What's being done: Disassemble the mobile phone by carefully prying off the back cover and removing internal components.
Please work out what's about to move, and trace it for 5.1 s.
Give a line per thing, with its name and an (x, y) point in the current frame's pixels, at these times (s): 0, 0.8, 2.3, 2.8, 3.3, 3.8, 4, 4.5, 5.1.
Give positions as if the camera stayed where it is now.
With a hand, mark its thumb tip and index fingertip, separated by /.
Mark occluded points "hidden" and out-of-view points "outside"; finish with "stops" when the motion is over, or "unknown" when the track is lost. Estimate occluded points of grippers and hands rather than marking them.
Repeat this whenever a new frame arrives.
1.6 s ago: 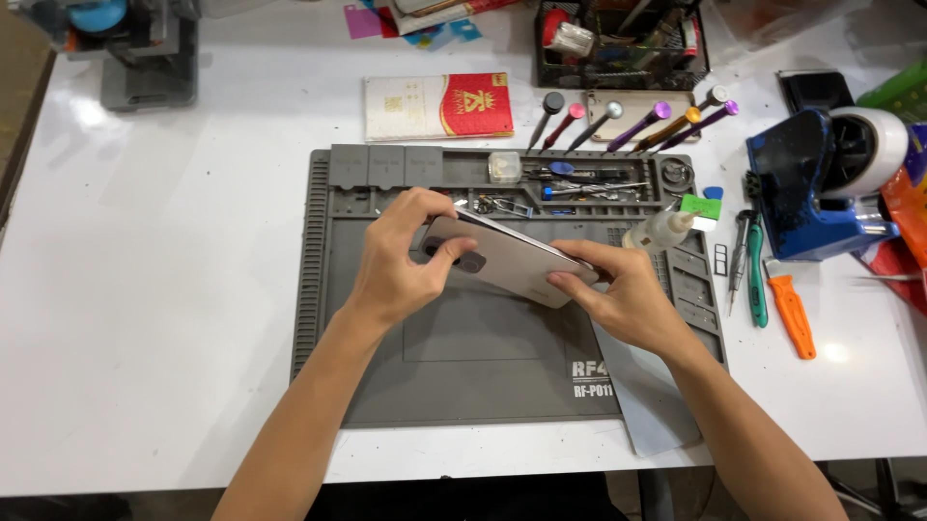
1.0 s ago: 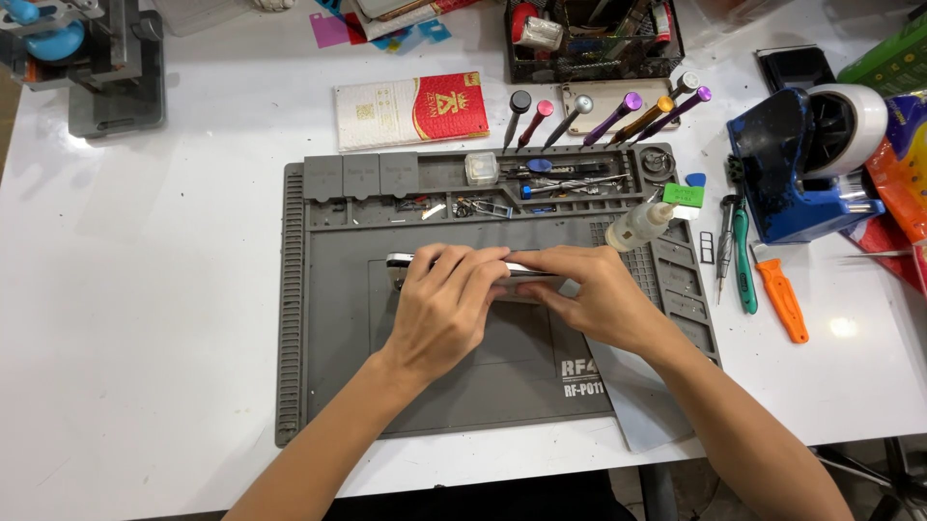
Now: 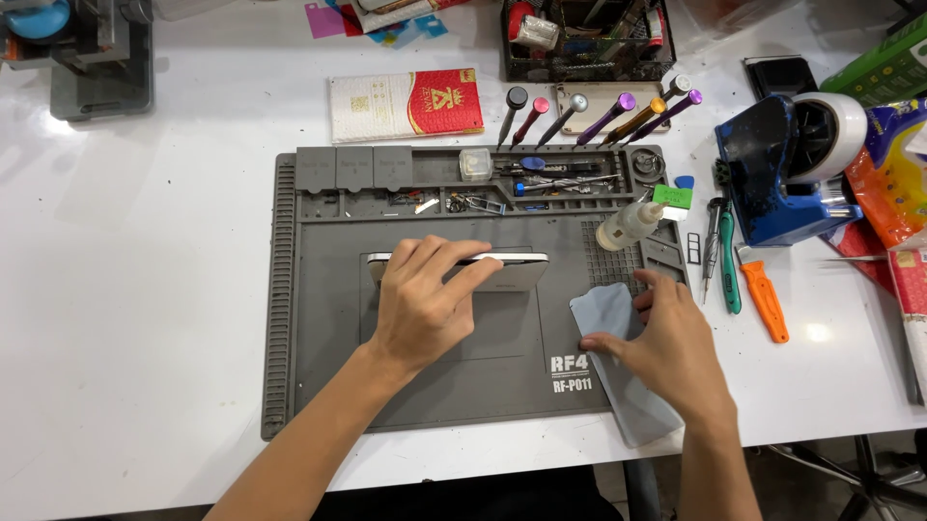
thin gray plastic pry sheet: (626, 365) (616, 274) (598, 275) (597, 280) (595, 282) (589, 283) (584, 281) (578, 280) (571, 282)
left hand: (442, 269)/(491, 266) (490, 261)/(494, 270) (499, 281)/(525, 263) (517, 283)/(535, 277) (532, 270)/(528, 277) (520, 271)/(535, 276) (504, 273)/(533, 276) (505, 266)/(528, 274) (503, 266)/(523, 276)
right hand: (581, 344)/(639, 275) (595, 251)/(580, 261) (566, 271)/(557, 266) (566, 280)/(566, 277) (562, 286)/(568, 284) (560, 282)/(565, 284) (560, 285)/(565, 283) (561, 290)/(568, 284) (555, 291)/(559, 284)

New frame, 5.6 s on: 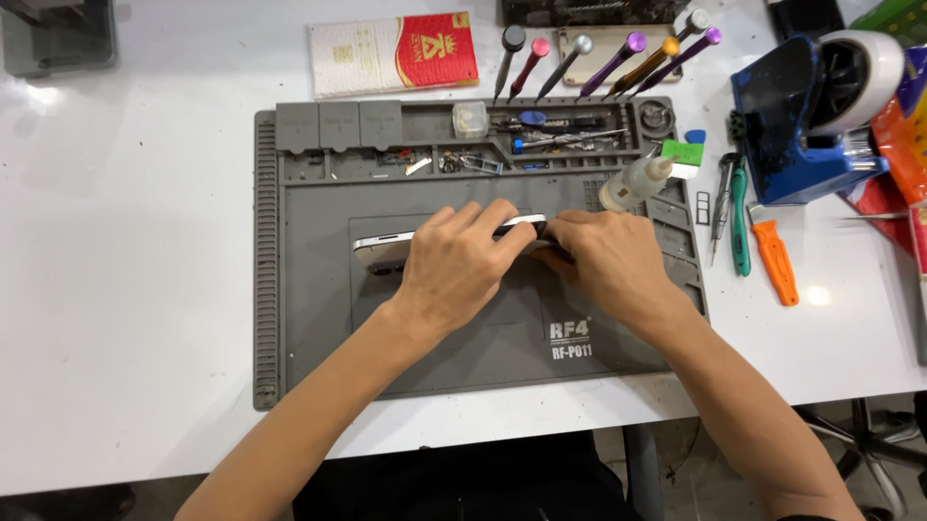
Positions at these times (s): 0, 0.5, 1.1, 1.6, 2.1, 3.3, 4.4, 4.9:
silver Vivo smartphone: (452, 240) (463, 232) (503, 261) (508, 240) (509, 238) (506, 234) (515, 234) (516, 233)
thin gray plastic pry sheet: (568, 246) (615, 233) (616, 221) (630, 230) (624, 218) (629, 264) (633, 258) (625, 260)
left hand: (496, 230)/(521, 235) (519, 222)/(506, 218) (499, 223)/(493, 211) (495, 218)/(511, 214) (493, 212)/(517, 207) (502, 220)/(529, 238) (504, 217)/(527, 235) (530, 221)/(522, 239)
right hand: (552, 255)/(554, 247) (572, 226)/(569, 215) (569, 209)/(579, 200) (579, 212)/(586, 209) (580, 199)/(593, 196) (585, 221)/(592, 218) (571, 225)/(589, 229) (574, 231)/(584, 236)

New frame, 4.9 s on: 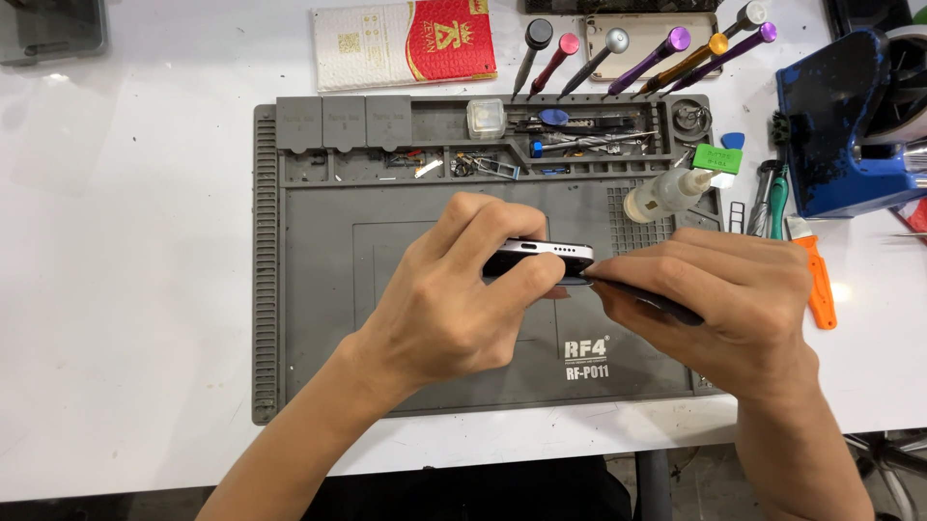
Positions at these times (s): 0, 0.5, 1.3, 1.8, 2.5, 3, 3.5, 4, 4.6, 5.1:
silver Vivo smartphone: (530, 266) (532, 270) (528, 275) (527, 290) (524, 314) (524, 316) (522, 309) (520, 276) (539, 274) (523, 289)
thin gray plastic pry sheet: (652, 300) (642, 302) (625, 305) (620, 312) (609, 321) (606, 318) (596, 317) stops
left hand: (546, 254)/(537, 275) (519, 256)/(538, 284) (545, 278)/(544, 291) (525, 296)/(541, 306) (503, 319)/(535, 324) (494, 326)/(537, 328) (489, 333)/(534, 326) (501, 294)/(528, 302) (482, 307)/(539, 293) (528, 314)/(531, 311)
right hand: (595, 262)/(606, 270) (587, 272)/(595, 281) (576, 284)/(582, 283) (568, 298)/(574, 292) (568, 310)/(593, 304) (570, 302)/(593, 308) (564, 305)/(579, 300) (563, 290)/(568, 289) (557, 321)/(563, 290) (558, 301)/(557, 296)

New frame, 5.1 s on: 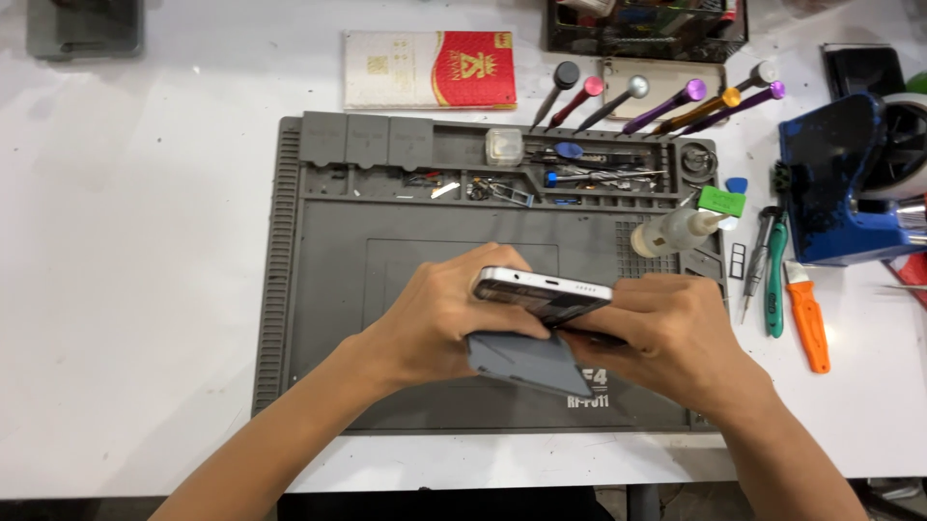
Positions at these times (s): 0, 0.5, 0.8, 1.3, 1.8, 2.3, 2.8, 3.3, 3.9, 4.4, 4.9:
silver Vivo smartphone: (536, 313) (528, 338) (528, 320) (526, 328) (522, 327) (528, 329) (526, 325) (526, 323) (516, 318) (505, 311) (519, 318)
thin gray plastic pry sheet: (603, 339) (593, 349) (597, 348) (588, 345) (587, 343) (584, 344) (578, 342) (583, 344) (602, 341) (599, 332) (617, 336)
left hand: (540, 337)/(543, 335) (529, 326)/(549, 339) (520, 348)/(543, 331) (497, 370)/(537, 334) (498, 376)/(536, 334) (523, 352)/(541, 335) (497, 374)/(535, 337) (492, 369)/(533, 335) (494, 359)/(528, 327) (487, 322)/(523, 324) (476, 307)/(534, 325)
right hand: (567, 327)/(567, 322) (566, 326)/(593, 337) (567, 322)/(567, 324) (565, 323)/(571, 333) (562, 324)/(570, 329) (567, 321)/(560, 326) (567, 319)/(558, 328) (573, 323)/(577, 342) (549, 320)/(542, 323) (551, 333)/(547, 322) (566, 324)/(570, 319)

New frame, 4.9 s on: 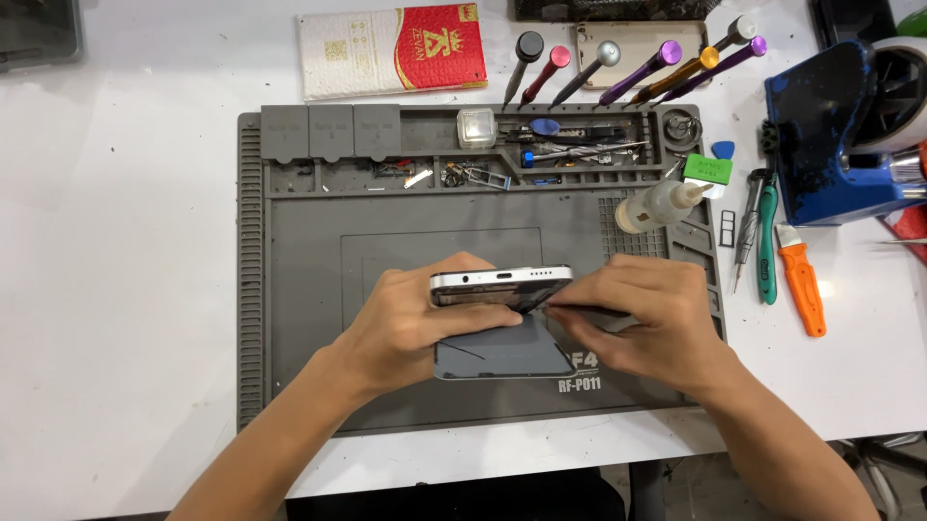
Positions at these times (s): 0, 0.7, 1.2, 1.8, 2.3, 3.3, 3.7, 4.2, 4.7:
thin gray plastic pry sheet: (603, 318) (582, 319) (570, 322) (582, 318) (600, 319) (571, 321) (589, 343) (591, 350) (581, 346)
left hand: (457, 298)/(516, 313) (467, 295)/(518, 310) (461, 298)/(519, 316) (464, 305)/(518, 321) (452, 305)/(518, 318) (462, 307)/(521, 321) (440, 315)/(520, 321) (444, 316)/(521, 319) (500, 338)/(518, 319)
right hand: (550, 309)/(553, 304) (540, 300)/(542, 305) (543, 304)/(533, 304) (550, 319)/(540, 310) (551, 313)/(557, 303) (549, 308)/(549, 309) (550, 307)/(536, 310) (555, 311)/(545, 313) (558, 311)/(533, 304)

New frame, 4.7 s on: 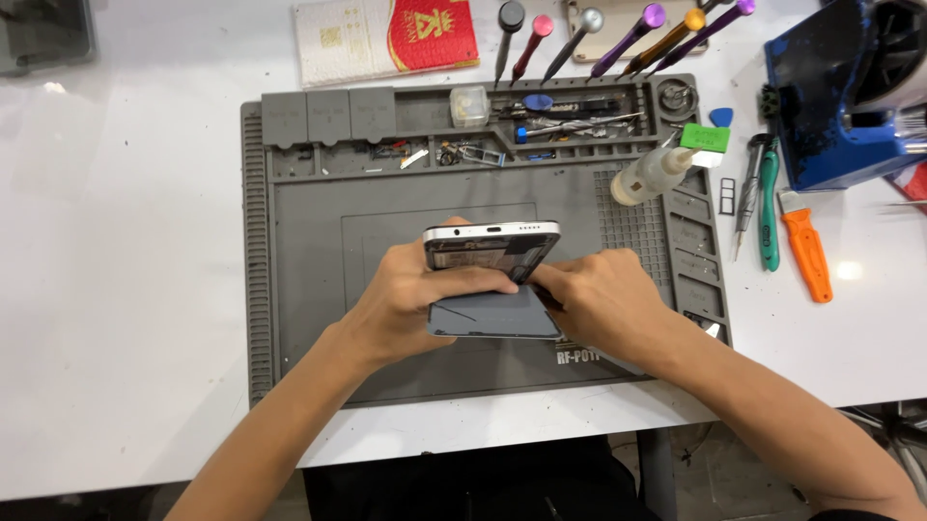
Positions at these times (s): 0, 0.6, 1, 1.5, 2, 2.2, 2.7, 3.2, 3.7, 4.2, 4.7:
silver Vivo smartphone: (491, 272) (449, 210) (417, 201) (393, 204) (403, 198) (405, 200) (409, 185) (421, 176) (436, 191) (451, 194) (422, 181)
thin gray plastic pry sheet: (582, 318) (582, 314) (563, 320) (536, 307) (531, 300) (528, 299) (528, 291) (536, 290) (541, 287) (538, 275) (549, 246)
left hand: (497, 307)/(512, 285) (490, 230)/(478, 222) (485, 204)/(453, 191) (450, 194)/(414, 182) (465, 191)/(429, 182) (468, 192)/(436, 191) (452, 182)/(377, 153) (350, 158)/(440, 134) (368, 172)/(475, 166) (386, 164)/(487, 172) (361, 166)/(452, 143)
right hand: (558, 285)/(533, 279) (523, 305)/(524, 300) (510, 287)/(519, 287) (499, 240)/(510, 253) (501, 223)/(505, 237) (500, 220)/(504, 232) (510, 225)/(515, 227) (501, 225)/(525, 252) (502, 215)/(525, 248) (504, 210)/(520, 239) (502, 219)/(531, 238)

